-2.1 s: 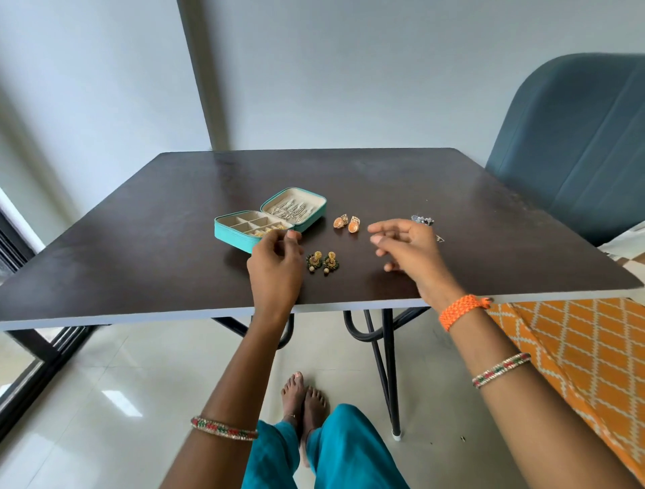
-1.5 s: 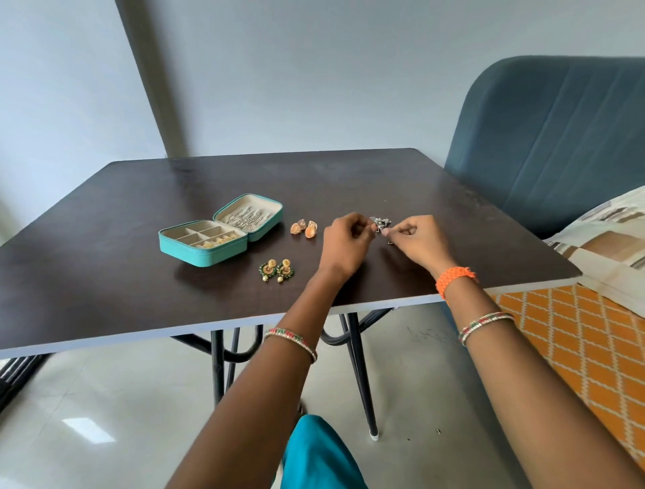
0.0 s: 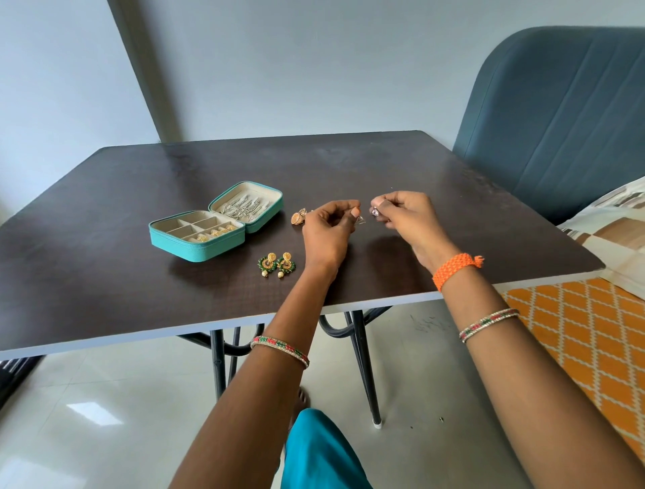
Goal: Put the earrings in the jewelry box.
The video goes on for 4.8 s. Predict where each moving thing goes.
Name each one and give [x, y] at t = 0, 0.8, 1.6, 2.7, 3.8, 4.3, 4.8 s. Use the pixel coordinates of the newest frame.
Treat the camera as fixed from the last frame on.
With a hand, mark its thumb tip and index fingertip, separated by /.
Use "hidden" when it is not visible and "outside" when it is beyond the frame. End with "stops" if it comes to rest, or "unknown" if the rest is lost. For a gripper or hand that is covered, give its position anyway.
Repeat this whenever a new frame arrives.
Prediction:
silver dangling earring: [381, 212] [381, 212] [381, 212] [381, 212] [347, 196] [344, 210] [344, 191]
silver dangling earring: [390, 212] [390, 212] [390, 212] [390, 212] [361, 207] [356, 199] [362, 178]
triangle earring: [360, 219] [366, 224] [349, 266] stops
triangle earring: [375, 212] [374, 225] [358, 265] stops
left hand: [353, 210]/[355, 203] [360, 217]/[362, 211] [352, 256]/[349, 253] [375, 211]/[377, 213] [339, 190]/[345, 196] [342, 187]/[341, 193] [344, 165]/[339, 181]
right hand: [375, 200]/[371, 206] [372, 215]/[368, 208] [357, 258]/[349, 249] [396, 196]/[389, 199] [350, 180]/[350, 182] [346, 178]/[345, 182] [365, 168]/[358, 167]

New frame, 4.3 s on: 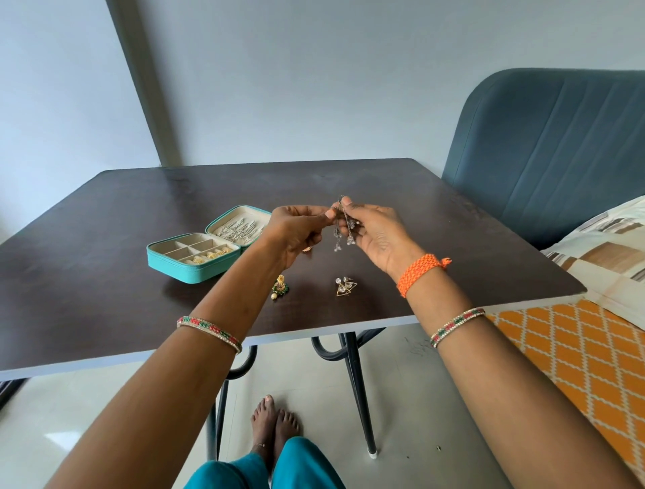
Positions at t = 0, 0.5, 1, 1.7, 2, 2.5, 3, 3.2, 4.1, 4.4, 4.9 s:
gold bell earring: [293, 240] [293, 240] [293, 240] [293, 240] [293, 240] [293, 240] [293, 240] [293, 240] [287, 226] [268, 224] [243, 240]
gold bell earring: [307, 243] [307, 243] [307, 243] [307, 243] [307, 243] [307, 243] [307, 243] [307, 243] [298, 223] [280, 217] [250, 240]
silver dangling earring: [337, 234] [336, 217] [339, 269] [336, 257] stops
silver dangling earring: [348, 224] [353, 205] [370, 264] [356, 253] stops
left hand: [335, 213]/[334, 219] [336, 192]/[332, 207] [345, 248]/[331, 257] [335, 241]/[330, 239] [334, 238]/[328, 236] [316, 219]/[322, 231] [255, 230]/[259, 232] [278, 214]/[275, 217] [286, 210]/[281, 220] [266, 203]/[267, 215] [239, 233]/[249, 240]
right hand: [338, 204]/[338, 208] [356, 196]/[350, 194] [370, 252]/[370, 257] [348, 242]/[356, 243] [350, 241]/[354, 241] [388, 245]/[380, 243] [342, 239]/[335, 236] [324, 226]/[320, 229] [303, 214]/[301, 216] [284, 209]/[281, 210] [254, 235]/[248, 232]

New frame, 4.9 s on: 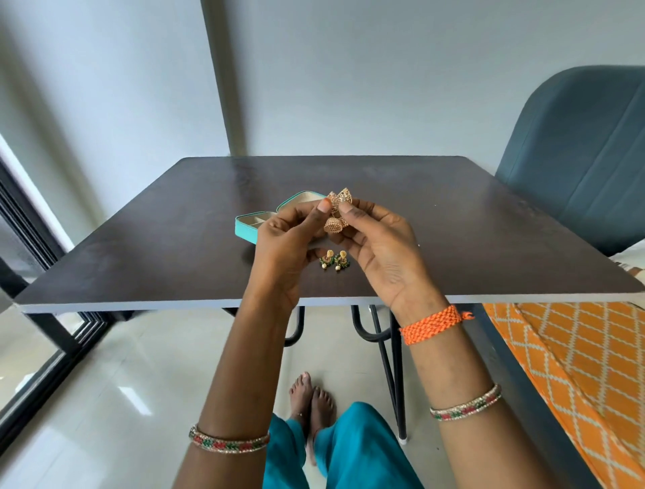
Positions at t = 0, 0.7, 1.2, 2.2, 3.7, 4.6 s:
turquoise jewelry box: [272, 217] [272, 217] [278, 222] [284, 223] stops
gold bell earring: [332, 211] [308, 221] [234, 207] [273, 242] [266, 246] [265, 249]
gold bell earring: [341, 210] [325, 223] [290, 208] [295, 237] [273, 246] [272, 250]
left hand: [329, 204]/[336, 211] [303, 213]/[309, 217] [221, 198]/[236, 210] [264, 229]/[259, 235] [260, 238]/[258, 241] [254, 234]/[255, 240]
right hand: [340, 207]/[338, 204] [328, 218]/[324, 214] [289, 204]/[284, 204] [297, 229]/[292, 233] [273, 246]/[279, 242] [283, 242]/[270, 244]

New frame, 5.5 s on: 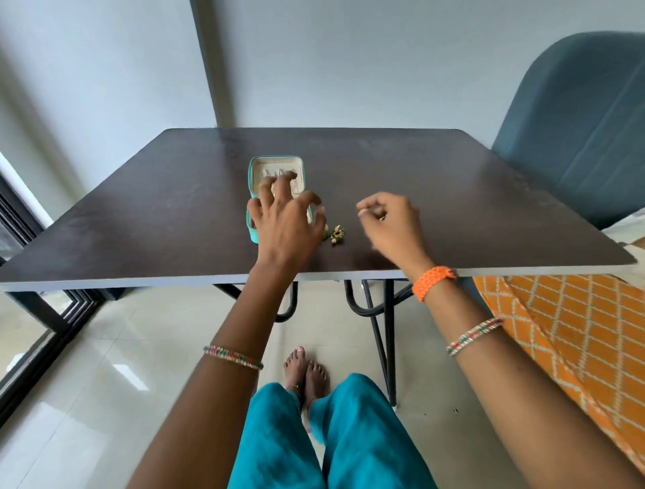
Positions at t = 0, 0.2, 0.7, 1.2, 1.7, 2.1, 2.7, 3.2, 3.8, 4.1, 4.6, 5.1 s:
green and gold earring: [326, 233] [327, 233] [328, 233] [326, 213] [312, 206] [307, 211] [315, 208] [310, 208] [305, 186] [304, 182] [296, 196] [290, 202]
green and gold earring: [337, 235] [337, 235] [340, 230] [342, 221] [327, 210] [321, 212] [323, 209] [318, 207] [318, 185] [318, 184] [313, 192] [311, 197]
left hand: [317, 209]/[318, 207] [323, 218]/[323, 215] [324, 228]/[321, 225] [306, 222]/[315, 212] [304, 200]/[314, 194] [302, 209]/[311, 196] [311, 205]/[302, 195] [303, 205]/[301, 202] [298, 183]/[288, 168] [297, 180]/[292, 174] [286, 197]/[288, 185] [281, 205]/[282, 184]
right hand: [362, 214]/[354, 214] [344, 219]/[347, 228] [336, 219]/[334, 221] [344, 215]/[338, 211] [329, 202]/[323, 198] [323, 207]/[316, 198] [324, 210]/[319, 201] [324, 206]/[319, 196] [326, 188]/[321, 173] [328, 190]/[319, 172] [324, 199]/[315, 178] [324, 201]/[313, 182]

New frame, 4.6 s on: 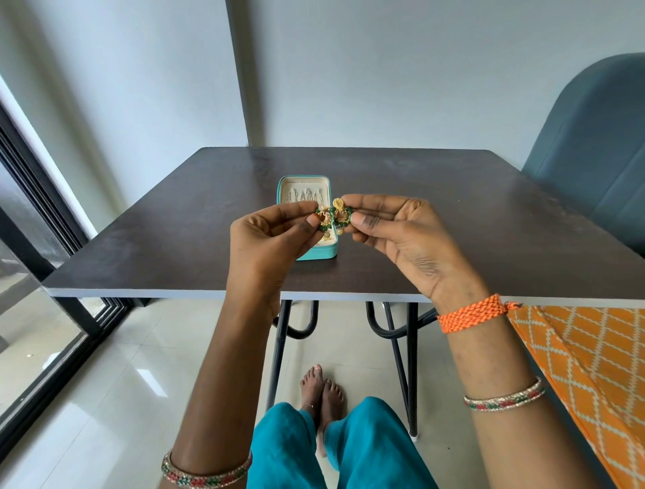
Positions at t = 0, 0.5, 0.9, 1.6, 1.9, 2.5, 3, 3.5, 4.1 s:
green and gold earring: [324, 218] [320, 223] [323, 232] [325, 238] [322, 244] [327, 252] [325, 249] [320, 242] [271, 222]
green and gold earring: [341, 214] [338, 218] [331, 218] [341, 224] [340, 242] [335, 254] [337, 249] [329, 241] [324, 210]
left hand: [314, 218]/[316, 206] [309, 226]/[311, 206] [314, 231]/[315, 210] [321, 240]/[313, 222] [318, 247]/[309, 225] [322, 249]/[310, 227] [319, 249]/[304, 223] [316, 243]/[303, 223] [267, 221]/[259, 210]
right hand: [351, 221]/[343, 201] [350, 223]/[341, 205] [341, 221]/[334, 206] [348, 227]/[342, 213] [345, 236]/[333, 231] [338, 252]/[330, 238] [340, 245]/[339, 233] [333, 235]/[336, 227] [326, 212]/[326, 202]

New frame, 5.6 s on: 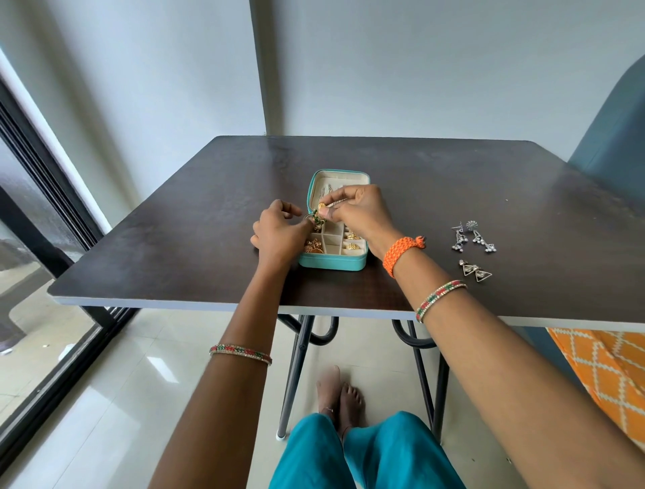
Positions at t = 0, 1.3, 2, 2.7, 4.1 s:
triangle earring: [468, 268] [468, 268] [468, 268] [468, 268] [462, 248]
triangle earring: [482, 274] [482, 274] [482, 274] [482, 274] [475, 253]
left hand: [311, 213]/[304, 216] [304, 213]/[300, 208] [305, 211]/[303, 209] [448, 243]/[442, 249] [461, 251]/[456, 234]
right hand: [310, 213]/[311, 202] [316, 213]/[324, 220] [351, 213]/[329, 213] [487, 258]/[483, 262] [479, 248]/[468, 237]

